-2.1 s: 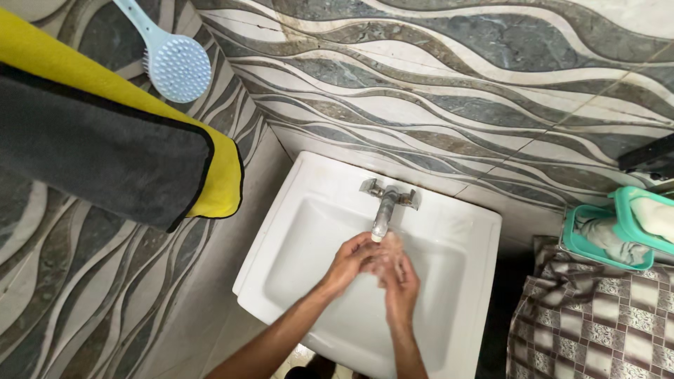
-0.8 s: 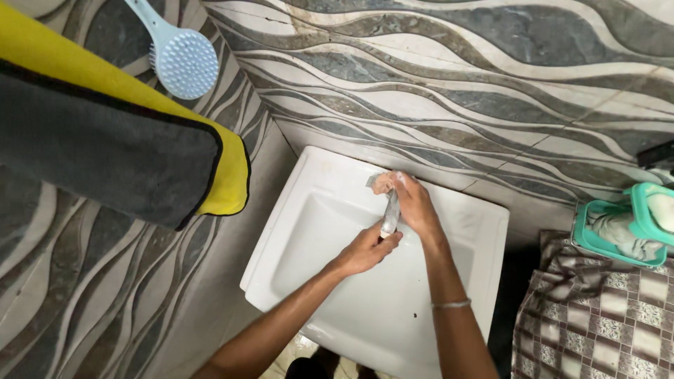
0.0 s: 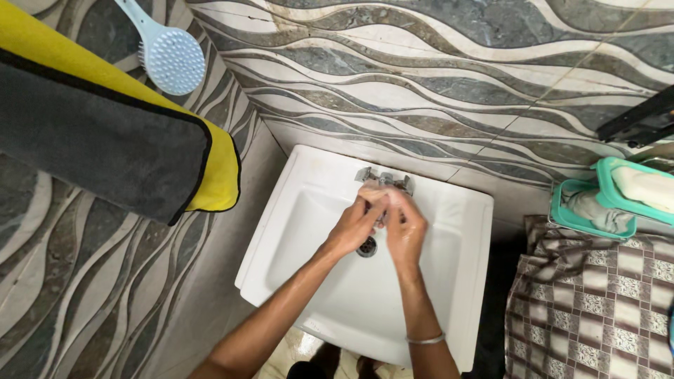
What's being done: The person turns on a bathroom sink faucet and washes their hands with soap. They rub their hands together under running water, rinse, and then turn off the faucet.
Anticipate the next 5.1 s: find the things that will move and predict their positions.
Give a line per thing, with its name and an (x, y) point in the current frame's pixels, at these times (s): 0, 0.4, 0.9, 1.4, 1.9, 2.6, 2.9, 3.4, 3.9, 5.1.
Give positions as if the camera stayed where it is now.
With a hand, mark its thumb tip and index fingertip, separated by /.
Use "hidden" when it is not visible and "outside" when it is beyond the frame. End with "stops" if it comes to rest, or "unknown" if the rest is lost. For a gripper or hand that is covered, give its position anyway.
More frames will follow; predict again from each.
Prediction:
small beige soapy scrubbing cloth: (373, 194) (409, 182) (411, 196) (411, 200) (409, 201) (417, 199) (417, 198) (405, 198) (416, 199) (414, 197)
left hand: (382, 202)/(379, 200) (388, 202)/(381, 172) (387, 202)/(381, 171) (391, 201)/(382, 170) (390, 204)/(381, 169) (394, 201)/(383, 171) (394, 202)/(382, 175) (393, 203)/(383, 167) (396, 201)/(382, 171) (397, 198)/(383, 169)
right hand: (394, 199)/(382, 191) (418, 185)/(411, 173) (418, 190)/(419, 178) (418, 194)/(420, 184) (420, 195)/(422, 197) (403, 181)/(405, 202) (401, 181)/(404, 205) (411, 195)/(411, 210) (414, 197)/(419, 196) (414, 193)/(419, 194)

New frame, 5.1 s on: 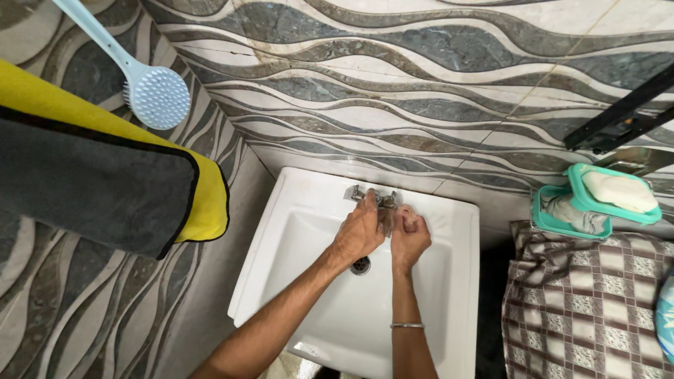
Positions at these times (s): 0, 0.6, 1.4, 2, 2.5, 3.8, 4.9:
small beige soapy scrubbing cloth: (400, 217) (420, 220) (363, 226) (363, 206) hidden (361, 196) (390, 216)
left hand: (383, 219)/(367, 192) (378, 234)/(369, 196) (357, 229)/(360, 208) (334, 235)/(342, 212) (372, 193)/(377, 183) (362, 203)/(363, 185) (391, 218)/(395, 213)
right hand: (400, 212)/(404, 213) (424, 225)/(436, 216) (371, 230)/(372, 221) (366, 215)/(359, 213) (376, 211)/(372, 197) (375, 299)/(369, 288) (403, 303)/(396, 293)

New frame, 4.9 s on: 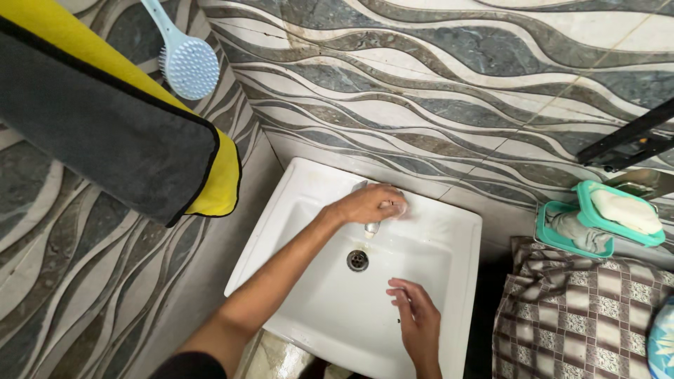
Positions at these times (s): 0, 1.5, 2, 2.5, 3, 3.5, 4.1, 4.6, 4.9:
small beige soapy scrubbing cloth: (396, 208) (401, 214) (401, 215) (400, 215) (400, 216) (403, 215) (385, 182) (369, 182) (357, 199)
left hand: (396, 211)/(401, 207) (387, 210)/(371, 188) (386, 213)/(375, 191) (386, 215)/(377, 193) (387, 214)/(378, 192) (388, 216)/(380, 191) (388, 214)/(383, 189) (368, 223)/(366, 203) (350, 216)/(368, 200)
right hand: (400, 294)/(394, 284) (394, 218)/(410, 196) (377, 211)/(393, 188) (374, 217)/(386, 200) (409, 209)/(413, 197) (411, 211)/(413, 196) (400, 195)/(390, 175) (376, 174)/(369, 178) (365, 195)/(358, 200)

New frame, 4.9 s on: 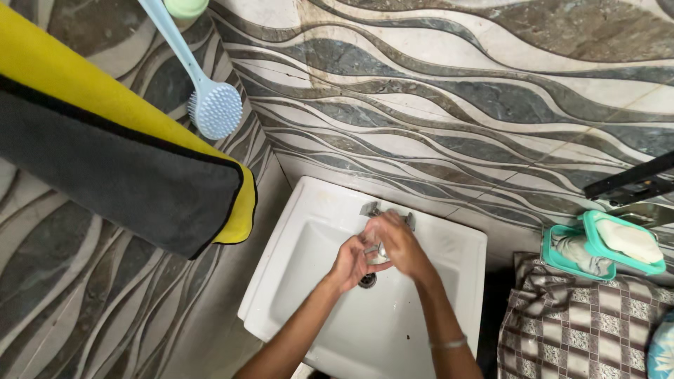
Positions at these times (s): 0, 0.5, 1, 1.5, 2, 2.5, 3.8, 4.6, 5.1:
small beige soapy scrubbing cloth: (372, 230) (370, 228) (372, 224) (370, 253) (362, 207) (374, 203) (390, 244) (396, 210) (388, 209)
left hand: (364, 245)/(379, 227) (360, 239)/(374, 233) (363, 225)/(384, 231) (365, 246)/(372, 233) (360, 205)/(366, 193) (373, 219)/(381, 204) (393, 260)/(402, 251) (402, 236)/(398, 236) (398, 237)/(398, 243)
right hand: (380, 226)/(372, 231) (379, 229)/(369, 227) (378, 228)/(368, 223) (363, 273)/(366, 247) (372, 312)/(376, 289) (378, 316)/(379, 301) (413, 281)/(418, 268) (398, 202)/(394, 207) (395, 208)/(385, 207)

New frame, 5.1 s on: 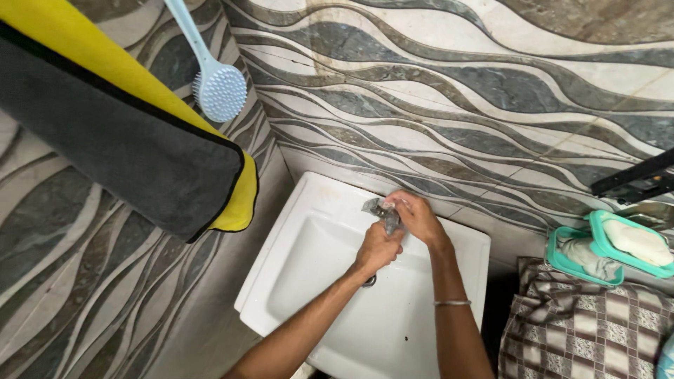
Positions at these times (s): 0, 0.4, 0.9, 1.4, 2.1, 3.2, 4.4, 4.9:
small beige soapy scrubbing cloth: (391, 203) (378, 210) (379, 203) (381, 202) (389, 200) (367, 196) (368, 212) (374, 227)
left hand: (400, 231)/(399, 237) (399, 233)/(400, 241) (399, 240)/(401, 243) (398, 243)/(398, 238) (396, 258)/(394, 239) (370, 202)/(379, 194) (380, 219)/(372, 204) (382, 247)/(388, 242)
right hand: (397, 203)/(387, 202) (385, 206)/(378, 212) (384, 197)/(377, 204) (391, 199)/(381, 200) (390, 204)/(390, 188) (371, 290)/(375, 265) (395, 280)/(400, 264) (378, 255)/(394, 239)

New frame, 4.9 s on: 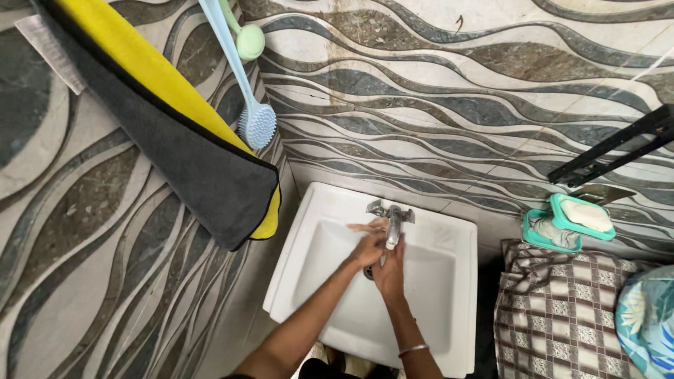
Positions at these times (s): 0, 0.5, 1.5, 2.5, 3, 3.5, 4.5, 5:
small beige soapy scrubbing cloth: (374, 227) (323, 197) (314, 184) (278, 261) (265, 295) (284, 230) (334, 303) (351, 309)
left hand: (383, 244)/(388, 239) (318, 219)/(316, 199) (325, 200)/(323, 185) (296, 257)/(291, 245) (277, 293)/(268, 282) (284, 233)/(286, 225) (329, 292)/(327, 292) (350, 303)/(348, 299)
right hand: (381, 251)/(394, 235) (320, 209)/(327, 191) (314, 202)/(318, 186) (266, 290)/(278, 253) (266, 323)/(263, 287) (280, 242)/(281, 225) (337, 299)/(340, 300) (354, 305)/(355, 303)

